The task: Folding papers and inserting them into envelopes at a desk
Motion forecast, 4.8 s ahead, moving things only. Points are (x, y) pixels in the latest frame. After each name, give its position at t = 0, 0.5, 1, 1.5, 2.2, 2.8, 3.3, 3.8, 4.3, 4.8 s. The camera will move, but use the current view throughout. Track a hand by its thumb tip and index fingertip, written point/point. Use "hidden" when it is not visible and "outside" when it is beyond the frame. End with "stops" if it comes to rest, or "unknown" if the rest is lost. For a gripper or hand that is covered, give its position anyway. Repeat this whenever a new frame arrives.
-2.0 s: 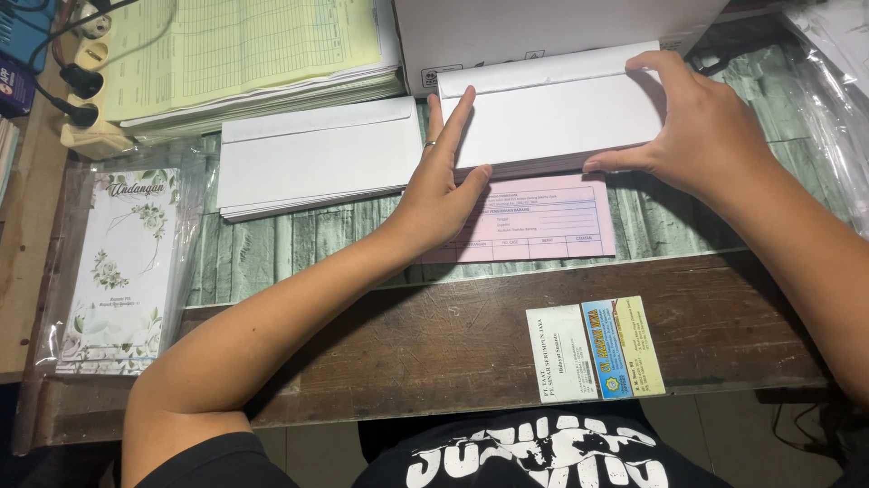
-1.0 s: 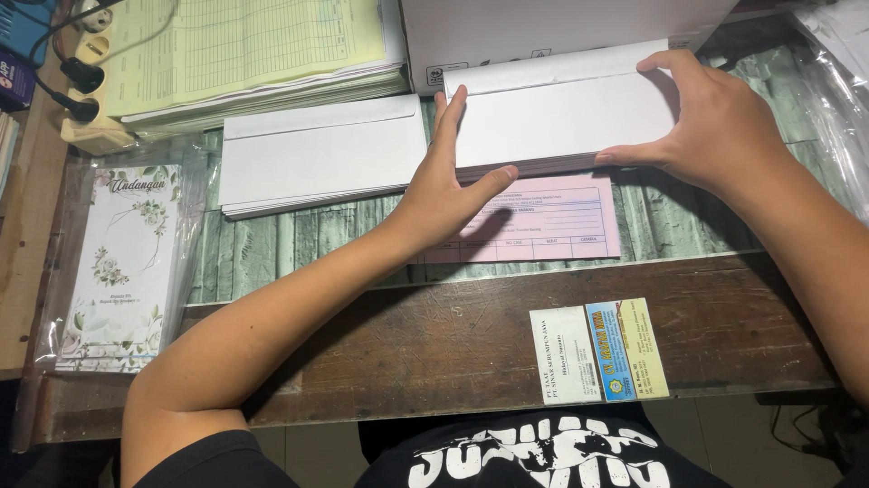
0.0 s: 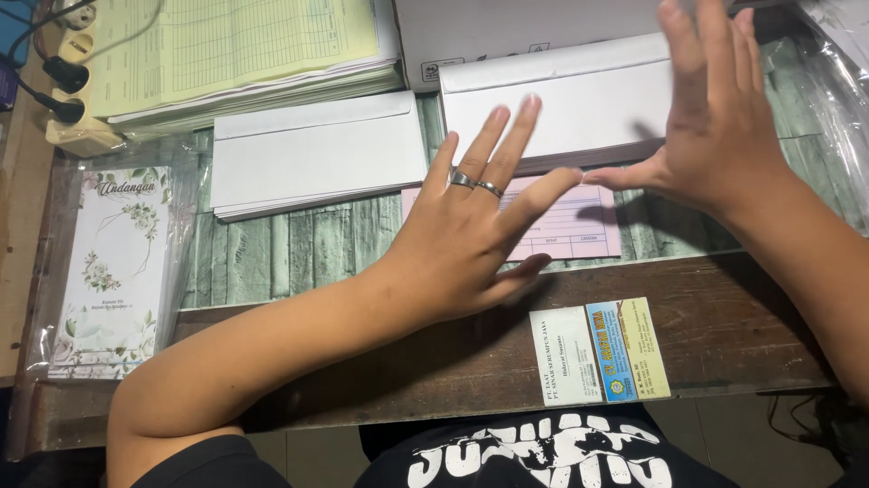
pink printed paper form: (546, 225) (508, 225) (516, 243) (511, 250) (509, 244) (509, 243) (509, 243) (511, 243) (515, 254) (517, 246)
left hand: (550, 258)/(563, 170) (484, 259)/(474, 212) (490, 285)/(492, 211) (484, 290)/(451, 201) (482, 281)/(452, 209) (479, 268)/(451, 211) (483, 257)/(448, 213) (482, 249)/(449, 213) (479, 252)/(438, 236) (480, 288)/(453, 214)
right hand: (586, 190)/(663, 20) (535, 268)/(513, 206) (535, 296)/(514, 217) (534, 296)/(513, 212) (538, 290)/(517, 211) (537, 287)/(517, 212) (539, 285)/(517, 211) (553, 283)/(526, 218) (558, 293)/(531, 223) (567, 274)/(538, 213)

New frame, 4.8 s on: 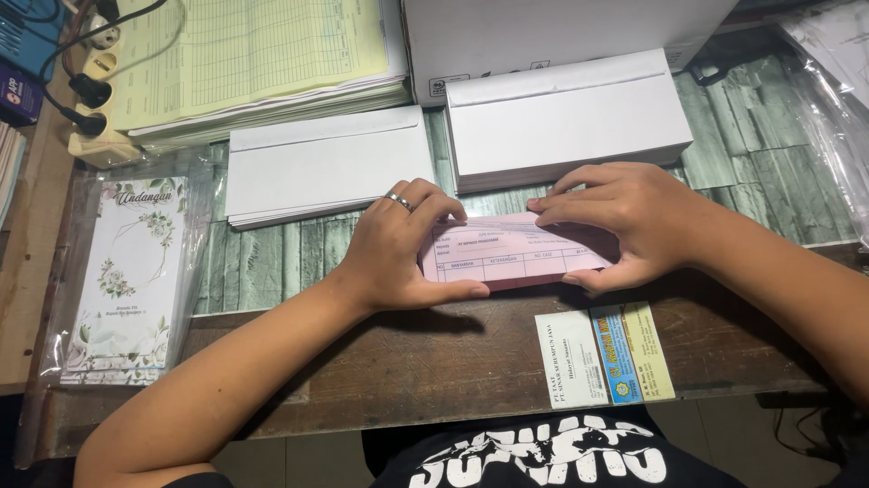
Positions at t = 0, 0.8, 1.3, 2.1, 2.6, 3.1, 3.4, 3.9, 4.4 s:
pink printed paper form: (520, 249) (519, 243) (520, 231) (520, 210) (503, 182) (515, 217) (511, 210) (505, 190) (526, 261)
left hand: (485, 291)/(459, 220) (468, 261)/(467, 240) (481, 281)/(492, 280) (456, 256)/(471, 250) (412, 209)/(428, 210) (428, 214)/(430, 199) (444, 220)/(440, 197) (448, 220)/(443, 189) (447, 218)/(444, 201)
right hand: (568, 277)/(539, 220) (551, 295)/(532, 212) (554, 277)/(533, 192) (568, 220)/(557, 157) (606, 179)/(622, 84) (583, 195)/(614, 70) (582, 192)/(601, 87) (542, 290)/(527, 252) (548, 328)/(538, 311)

